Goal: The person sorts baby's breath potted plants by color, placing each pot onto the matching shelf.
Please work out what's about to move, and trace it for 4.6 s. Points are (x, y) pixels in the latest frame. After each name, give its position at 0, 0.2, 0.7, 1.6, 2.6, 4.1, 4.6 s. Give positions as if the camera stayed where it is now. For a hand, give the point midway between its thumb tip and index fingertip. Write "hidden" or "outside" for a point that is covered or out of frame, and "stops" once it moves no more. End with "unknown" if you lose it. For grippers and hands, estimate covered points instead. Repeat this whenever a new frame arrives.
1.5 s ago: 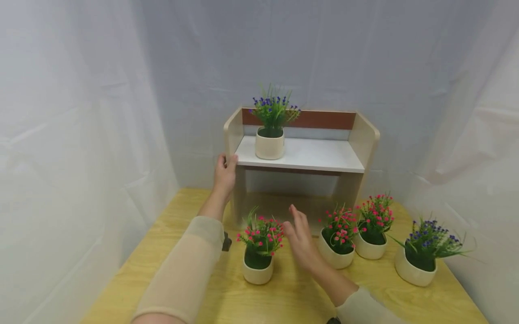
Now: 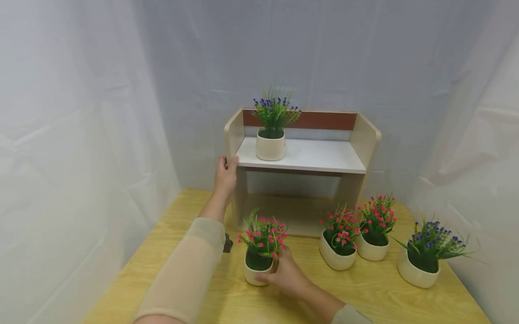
pink flower plant in cream pot: (260, 256) (260, 256) (260, 255) (266, 227) (268, 219) (262, 206) (262, 206)
right hand: (255, 254) (252, 254) (253, 255) (259, 229) (264, 219) (257, 211) (262, 208)

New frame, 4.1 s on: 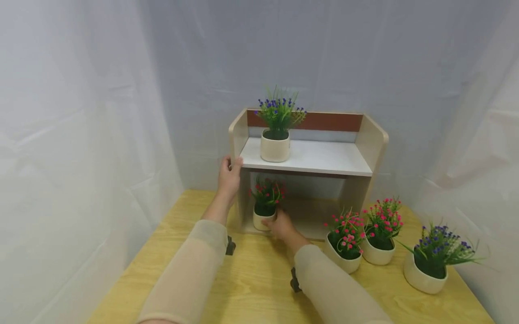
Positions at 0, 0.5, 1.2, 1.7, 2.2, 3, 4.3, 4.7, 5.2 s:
right hand: (260, 212) (265, 209) (273, 200) (280, 192) (304, 184) (354, 191) (361, 241) (350, 243) (337, 246)

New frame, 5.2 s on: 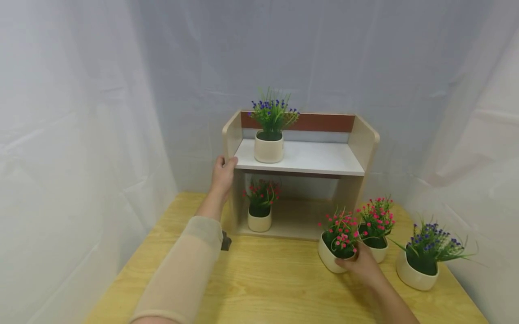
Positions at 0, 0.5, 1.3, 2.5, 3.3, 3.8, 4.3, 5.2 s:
pink flower plant in cream pot: (339, 244) (338, 244) (327, 236) (304, 221) (298, 212) stops
right hand: (331, 246) (334, 246) (322, 239) (298, 224) (292, 217) (290, 215) (291, 215) (307, 209)

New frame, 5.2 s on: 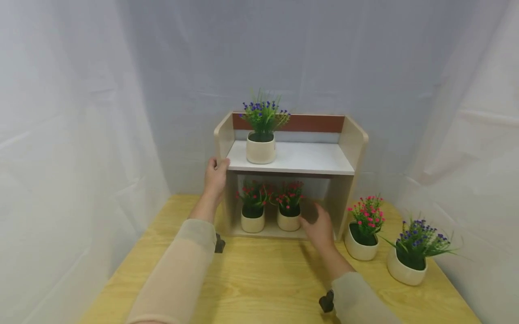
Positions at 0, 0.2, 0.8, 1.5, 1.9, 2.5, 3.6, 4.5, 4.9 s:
purple flower plant in cream pot: (412, 254) (412, 254) (412, 254) (412, 254) (412, 254) (413, 253) (416, 245) (423, 195) (404, 174)
right hand: (300, 209) (307, 207) (339, 208) (395, 221) (420, 241) (399, 254) (400, 249) (407, 203) (387, 182)

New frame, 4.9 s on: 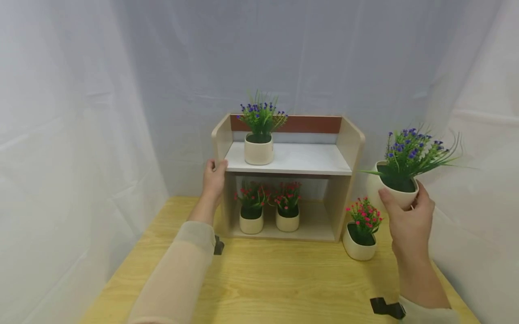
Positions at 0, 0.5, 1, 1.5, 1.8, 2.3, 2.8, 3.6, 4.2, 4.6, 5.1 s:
purple flower plant in cream pot: (400, 174) (350, 158) (327, 150) (323, 144) (320, 139) (319, 137) stops
right hand: (384, 182) (343, 167) (319, 158) (315, 151) (312, 150) (312, 147) (312, 145) (322, 141) (354, 159) (367, 179) (371, 205)

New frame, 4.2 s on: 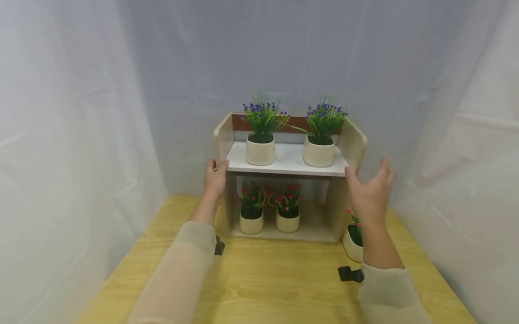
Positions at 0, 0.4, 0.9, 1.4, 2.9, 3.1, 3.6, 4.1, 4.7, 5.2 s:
pink flower plant in cream pot: (355, 235) (355, 235) (355, 235) (355, 235) (363, 232) (364, 229) (363, 226) (337, 226) (323, 223) (319, 217)
right hand: (356, 161) (369, 180) (373, 206) (364, 226) (354, 240) (354, 238) (353, 237) (331, 236) (317, 231) (313, 226)

